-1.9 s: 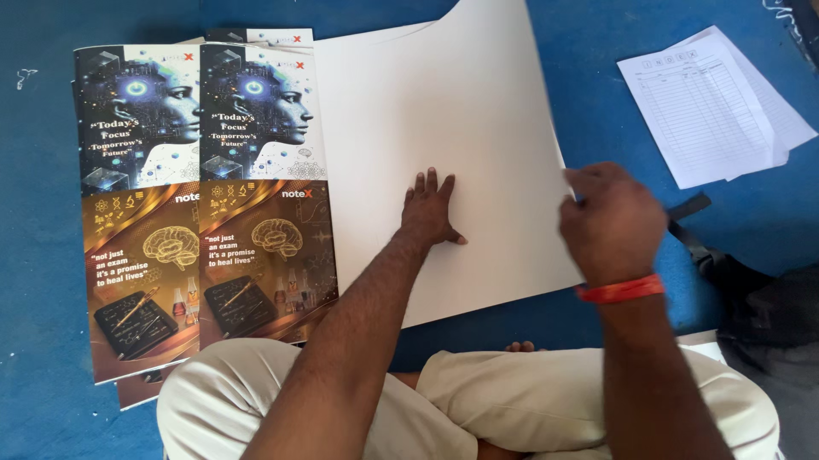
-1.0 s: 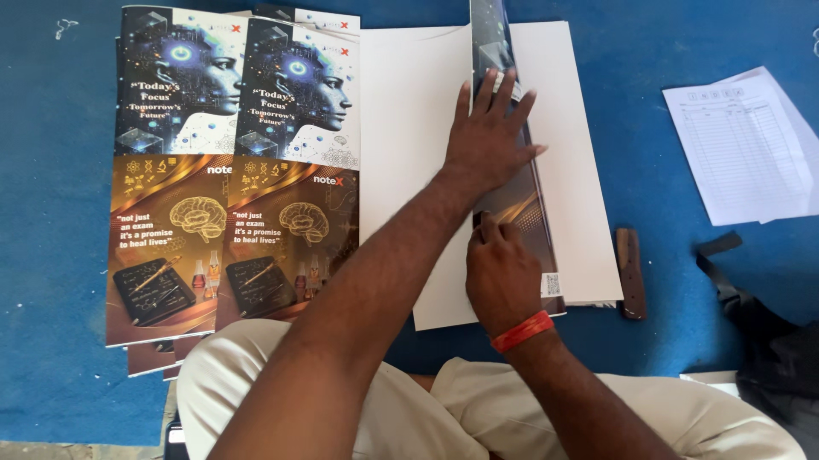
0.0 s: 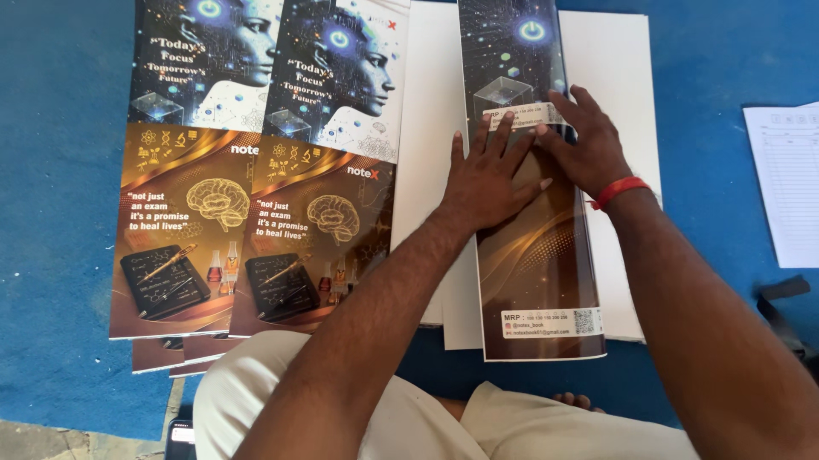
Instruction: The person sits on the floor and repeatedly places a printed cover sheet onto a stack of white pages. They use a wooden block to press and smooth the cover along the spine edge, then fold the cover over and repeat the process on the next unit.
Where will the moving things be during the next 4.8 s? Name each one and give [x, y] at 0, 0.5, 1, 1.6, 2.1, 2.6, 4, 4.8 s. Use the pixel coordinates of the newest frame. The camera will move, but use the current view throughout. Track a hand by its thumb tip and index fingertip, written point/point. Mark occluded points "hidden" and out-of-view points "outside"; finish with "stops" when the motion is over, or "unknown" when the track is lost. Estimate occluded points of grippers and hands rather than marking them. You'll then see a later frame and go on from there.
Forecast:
printed notebook cover with white pages: [527, 179] [522, 182] [514, 183] [515, 184] [513, 183] [512, 183] [495, 170] [494, 167]
left hand: [543, 186]/[529, 129] [459, 159]/[443, 155] [455, 162]/[440, 167] [446, 173]/[426, 170] [452, 180]/[441, 178] [450, 180]/[435, 172] [466, 172]/[466, 157] [464, 178]/[460, 152]
right hand: [538, 131]/[551, 93] [509, 164]/[528, 117] [492, 181]/[520, 123] [490, 183]/[519, 127] [489, 182]/[518, 128] [488, 183]/[517, 129] [485, 205]/[492, 145] [522, 175]/[528, 144]

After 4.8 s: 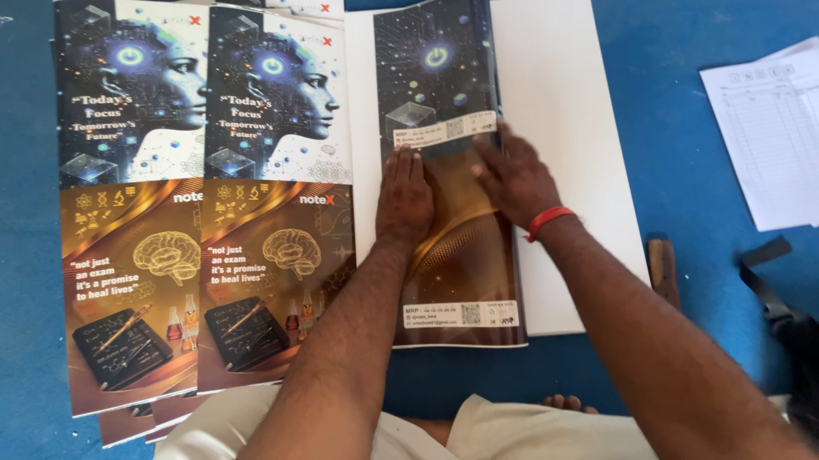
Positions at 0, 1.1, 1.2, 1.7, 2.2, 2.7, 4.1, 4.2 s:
brown wooden block: [663, 279] [668, 290] [669, 289] [670, 287] [666, 251] [520, 148] [515, 190] [517, 194]
right hand: [475, 172]/[478, 139] [646, 249]/[676, 222] [645, 257]/[677, 227] [645, 270]/[674, 257] [650, 220]/[661, 213] [506, 150]/[496, 136] [492, 195]/[483, 177] [497, 199]/[486, 181]

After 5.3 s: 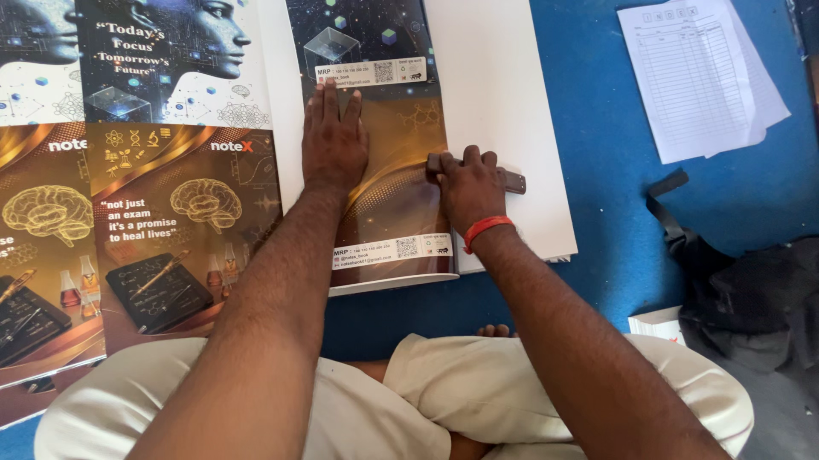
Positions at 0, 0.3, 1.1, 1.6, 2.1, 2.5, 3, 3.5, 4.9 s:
printed notebook cover with white pages: [376, 105] [376, 104] [375, 113] [377, 118] [376, 123] [379, 139] [380, 140] [379, 134] [360, 141]
brown wooden block: [476, 174] [478, 181] [481, 201] [485, 222] [486, 238] [486, 242] [485, 254] [485, 296] [465, 161]
left hand: [360, 121]/[354, 90] [359, 120]/[354, 88] [356, 119]/[351, 89] [358, 121]/[353, 91] [358, 124]/[352, 93] [358, 120]/[349, 94] [355, 121]/[347, 102] [354, 120]/[346, 93] [363, 171]/[345, 128]
right hand: [441, 176]/[443, 159] [442, 185]/[445, 165] [446, 204]/[450, 184] [451, 225]/[452, 206] [450, 242]/[452, 221] [452, 247]/[451, 227] [443, 272]/[449, 241] [467, 295]/[454, 293] [448, 202]/[445, 166]

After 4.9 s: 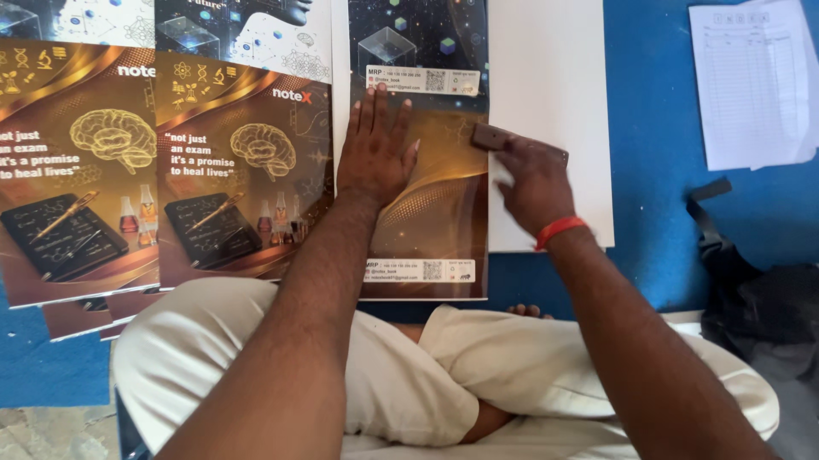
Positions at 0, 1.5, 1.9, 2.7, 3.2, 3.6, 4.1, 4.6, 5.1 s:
brown wooden block: [520, 146] [522, 103] [520, 89] [519, 61] [518, 52] [517, 47] [517, 30] [515, 10] outside
right hand: [496, 185]/[498, 149] [483, 165]/[490, 99] [483, 167]/[489, 82] [485, 149]/[488, 53] [492, 140]/[487, 45] [491, 134]/[487, 39] [491, 115]/[486, 20] [489, 98]/outside [487, 81]/outside

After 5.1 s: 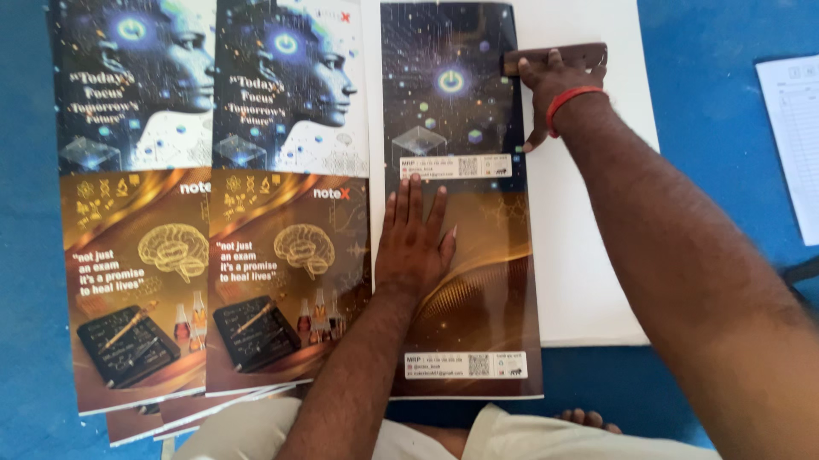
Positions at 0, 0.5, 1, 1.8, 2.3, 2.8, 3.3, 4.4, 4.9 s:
printed notebook cover with white pages: [457, 192] [458, 194] [457, 193] [455, 188] [453, 188] [456, 189] [459, 202] [543, 278] [560, 243]
brown wooden block: [554, 60] [555, 43] [555, 26] [635, 47] [698, 121] stops
left hand: [453, 231]/[439, 186] [452, 232]/[441, 187] [451, 229]/[438, 185] [449, 226]/[437, 180] [451, 222]/[438, 177] [449, 221]/[438, 178] [468, 286]/[457, 244] [603, 342]/[561, 272] [504, 297]/[511, 281]
right hand: [528, 155]/[521, 58] [527, 140]/[522, 40] [526, 121]/[525, 18] [565, 107]/[603, 32] [618, 151]/[669, 136] [618, 230]/[676, 222] [545, 310]/[554, 284] [587, 423]/[583, 417] [496, 442]/[497, 427]

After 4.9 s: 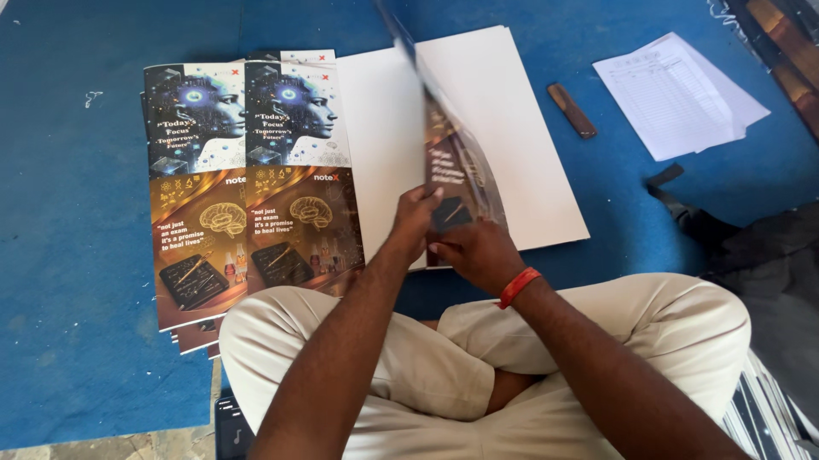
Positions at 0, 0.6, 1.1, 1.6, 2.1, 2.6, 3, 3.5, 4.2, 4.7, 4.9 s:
printed notebook cover with white pages: [448, 134] [437, 162] [435, 159] [437, 150] [425, 95] [298, 88] [244, 158] [245, 162] [254, 163] stops
left hand: [439, 191]/[447, 191] [416, 230]/[413, 226] [414, 227]/[411, 223] [414, 227]/[406, 226] [367, 204]/[392, 204] [407, 219]/[409, 222] [420, 230]/[417, 230] [428, 234]/[423, 230] [424, 235]/[422, 228] [417, 234]/[417, 227] [416, 232]/[415, 224]
right hand: [437, 249]/[439, 247] [506, 243]/[508, 238] [492, 240]/[488, 244] [498, 226]/[506, 200] [496, 185]/[501, 152] [384, 167]/[382, 134] [311, 212]/[324, 188] [336, 249]/[330, 248] [437, 212]/[435, 206] [509, 222]/[505, 216] [525, 211]/[518, 205]

